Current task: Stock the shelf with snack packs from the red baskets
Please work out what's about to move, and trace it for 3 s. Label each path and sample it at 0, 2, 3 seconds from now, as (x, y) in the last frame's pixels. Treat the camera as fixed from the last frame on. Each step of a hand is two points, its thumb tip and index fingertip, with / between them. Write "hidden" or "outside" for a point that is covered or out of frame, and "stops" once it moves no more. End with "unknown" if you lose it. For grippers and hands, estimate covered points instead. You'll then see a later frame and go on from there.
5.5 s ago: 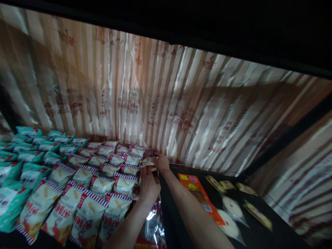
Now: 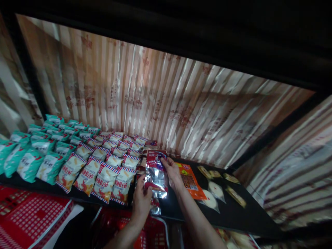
red and purple foil snack pack: (156, 173) (150, 149) (150, 150)
left hand: (151, 186)/(145, 176) (148, 169)/(148, 162) (150, 176)/(150, 166)
right hand: (162, 159)/(163, 161) (150, 148)/(150, 148) (145, 150)/(148, 145)

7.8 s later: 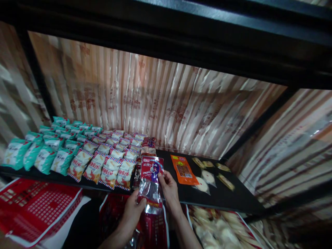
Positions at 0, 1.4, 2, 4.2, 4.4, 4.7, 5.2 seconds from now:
red and purple foil snack pack: (151, 183) (147, 149) stops
red and purple foil snack pack: hidden hidden hidden (132, 231) (136, 230) (143, 216) (153, 183)
left hand: (148, 198)/(147, 190) (145, 169)/(148, 163) (143, 175)/(149, 171) (120, 241)/(123, 224) (124, 235)/(124, 228) (133, 220)/(134, 219) (142, 195)/(143, 186)
right hand: (159, 175)/(158, 173) (150, 150)/(151, 148) (150, 152)/(149, 149) (133, 236)/(131, 238) (138, 232)/(136, 233) (149, 215)/(147, 209) (160, 179)/(167, 170)

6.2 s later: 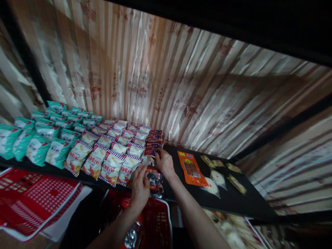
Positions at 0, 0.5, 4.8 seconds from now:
left hand: (144, 178)/(147, 167) (146, 172)/(148, 162) (131, 246)/(130, 241)
right hand: (158, 154)/(156, 149) (159, 147)/(158, 146) (135, 243)/(136, 240)

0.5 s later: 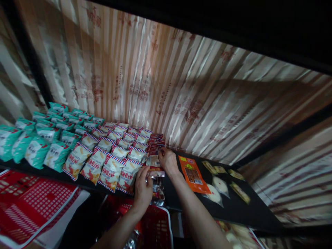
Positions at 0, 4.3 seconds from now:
red and purple foil snack pack: (155, 152) (151, 159)
left hand: (147, 177)/(149, 167) outside
right hand: (160, 151)/(159, 151) outside

